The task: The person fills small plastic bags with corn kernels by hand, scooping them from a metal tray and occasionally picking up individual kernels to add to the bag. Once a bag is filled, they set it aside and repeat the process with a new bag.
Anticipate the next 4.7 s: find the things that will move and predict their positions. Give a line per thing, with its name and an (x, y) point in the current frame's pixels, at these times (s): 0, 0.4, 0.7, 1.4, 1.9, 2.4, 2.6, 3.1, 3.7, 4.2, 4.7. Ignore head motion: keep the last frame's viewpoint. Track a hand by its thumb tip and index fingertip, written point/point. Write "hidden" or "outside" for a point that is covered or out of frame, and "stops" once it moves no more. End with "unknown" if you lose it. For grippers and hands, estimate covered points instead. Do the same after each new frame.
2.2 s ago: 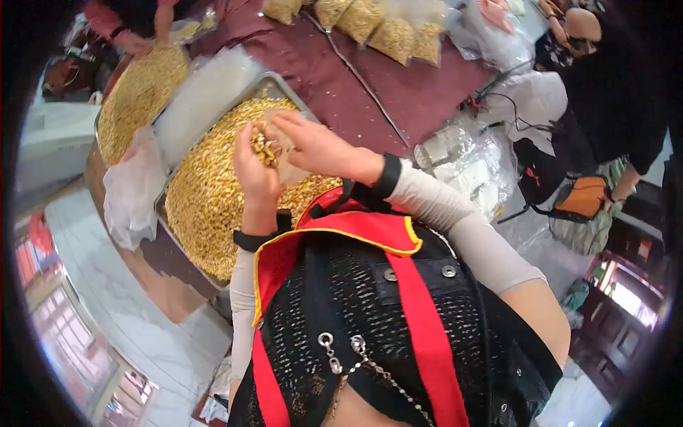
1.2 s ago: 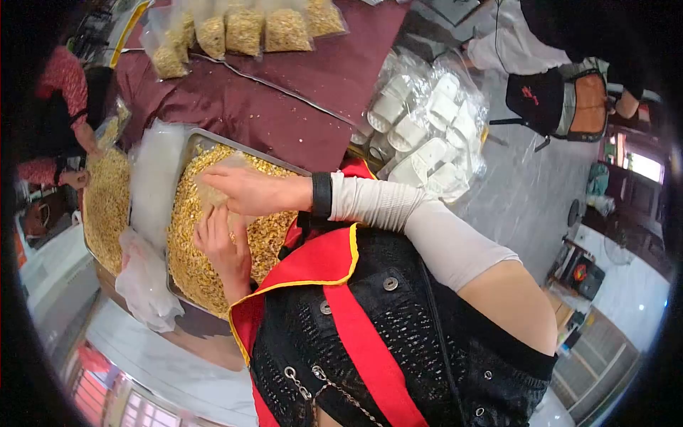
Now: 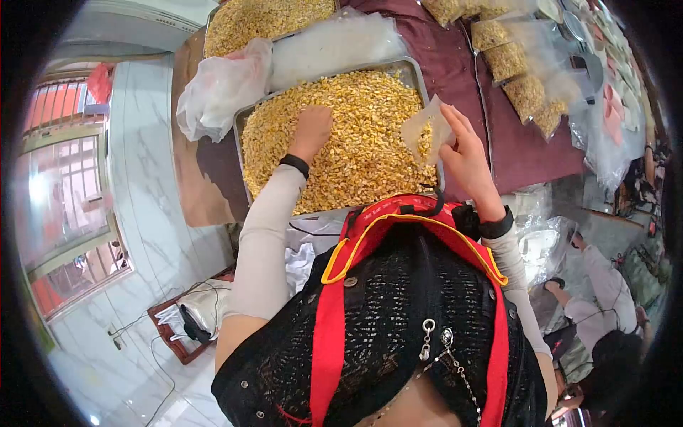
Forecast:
small clear plastic bag of corn kernels: (425, 133) (425, 126) (420, 126) (407, 136) (413, 138) (415, 130) (413, 133) (419, 132) (418, 132) (414, 130) (407, 132)
left hand: (331, 116)/(328, 115) (365, 135)/(361, 127) (346, 115)/(345, 116) (314, 92)/(326, 98) (372, 81)/(388, 107) (378, 81)/(387, 106) (330, 78)/(341, 95) (326, 110)/(322, 115) (379, 131)/(378, 128) (343, 102)/(344, 107) (334, 92)/(339, 92)
right hand: (447, 147)/(444, 108) (445, 140)/(441, 102) (441, 138)/(436, 102) (426, 144)/(422, 104) (425, 149)/(424, 109) (427, 146)/(423, 106) (434, 144)/(429, 107) (439, 144)/(435, 106) (440, 144)/(435, 106) (436, 141)/(431, 103) (428, 142)/(425, 104)

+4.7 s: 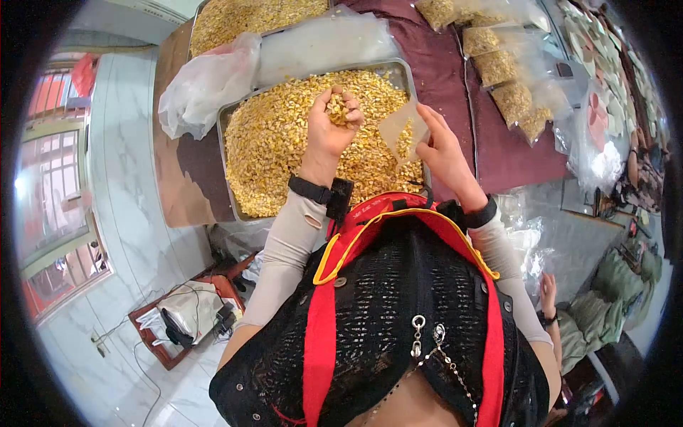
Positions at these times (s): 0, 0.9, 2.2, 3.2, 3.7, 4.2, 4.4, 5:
left hand: (329, 90)/(336, 90) (401, 81)/(413, 105) (320, 104)/(328, 103) (405, 83)/(412, 94) (357, 69)/(363, 80) (377, 135)/(375, 132) (372, 145)/(371, 141) (318, 99)/(326, 95)

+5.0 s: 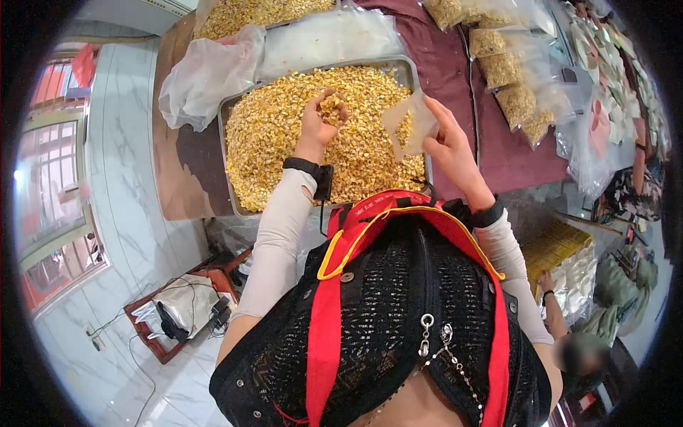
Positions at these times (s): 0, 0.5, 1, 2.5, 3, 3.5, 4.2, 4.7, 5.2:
small clear plastic bag of corn kernels: (408, 126) (406, 127) (413, 131) (418, 125) (405, 127) (413, 130) (434, 126) (414, 129) (405, 131)
left hand: (323, 94)/(332, 90) (349, 60)/(365, 82) (395, 65)/(406, 94) (341, 95)/(346, 101) (348, 70)/(360, 79) (382, 70)/(398, 81) (369, 132)/(365, 128) (359, 103)/(352, 105) (321, 78)/(333, 84)
right hand: (429, 140)/(428, 101) (422, 138)/(421, 99) (424, 139)/(425, 100) (436, 141)/(435, 104) (422, 139)/(420, 102) (427, 144)/(425, 104) (450, 143)/(453, 103) (434, 144)/(431, 105) (427, 143)/(422, 106)

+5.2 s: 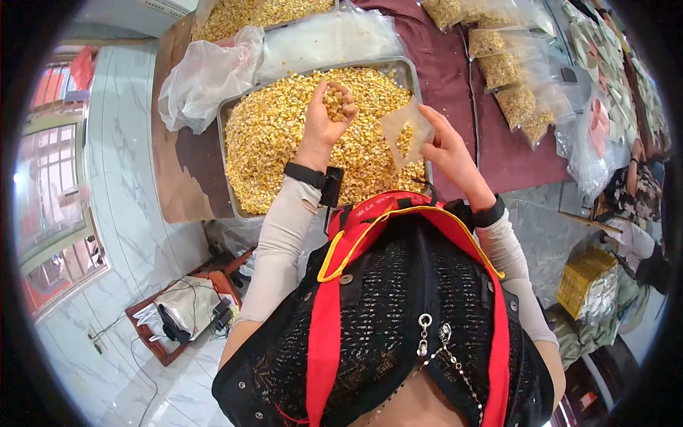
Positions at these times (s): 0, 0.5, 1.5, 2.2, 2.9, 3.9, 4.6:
small clear plastic bag of corn kernels: (406, 133) (415, 140) (428, 124) (403, 129) (412, 133) (422, 129) (410, 133)
left hand: (321, 80)/(332, 87) (405, 79)/(415, 102) (384, 140)/(383, 134) (326, 90)/(332, 94) (382, 71)/(394, 92) (373, 144)/(371, 137) (335, 91)/(347, 91)
right hand: (427, 146)/(422, 108) (428, 148)/(424, 108) (445, 141)/(449, 102) (422, 141)/(420, 104) (424, 145)/(421, 107) (440, 146)/(443, 103) (429, 147)/(426, 110)

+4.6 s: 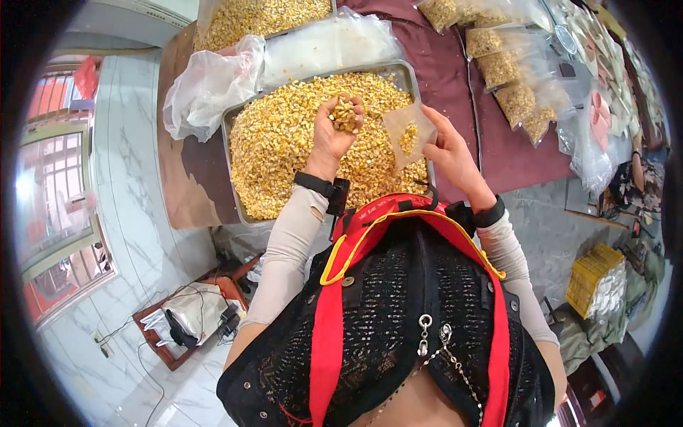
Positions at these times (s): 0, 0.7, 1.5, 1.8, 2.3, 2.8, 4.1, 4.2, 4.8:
small clear plastic bag of corn kernels: (408, 135) (413, 131) (420, 127) (417, 128) (411, 133) (409, 136) (413, 132) stops
left hand: (334, 96)/(345, 96) (394, 80)/(406, 103) (365, 115)/(363, 114) (375, 150)/(374, 140) (338, 100)/(343, 102) (341, 78)/(352, 84) (361, 109)/(359, 109) (366, 124)/(362, 121) (353, 107)/(349, 111)

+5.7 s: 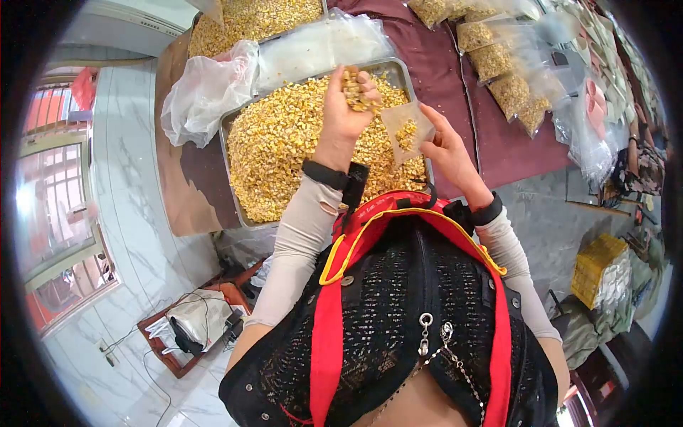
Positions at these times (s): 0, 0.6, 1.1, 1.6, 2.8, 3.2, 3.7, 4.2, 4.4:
left hand: (340, 64)/(351, 70) (389, 66)/(404, 87) (369, 114)/(367, 116) (365, 129)/(360, 126) (384, 72)/(394, 90) (403, 77)/(404, 96) (385, 73)/(389, 83) (368, 135)/(369, 127) (362, 141)/(366, 137)
right hand: (424, 146)/(422, 109) (424, 145)/(420, 108) (428, 143)/(425, 104) (426, 141)/(424, 105) (417, 142)/(411, 105) (416, 140)/(410, 104) (414, 136)/(408, 100) (422, 133)/(416, 97) (421, 133)/(414, 99)

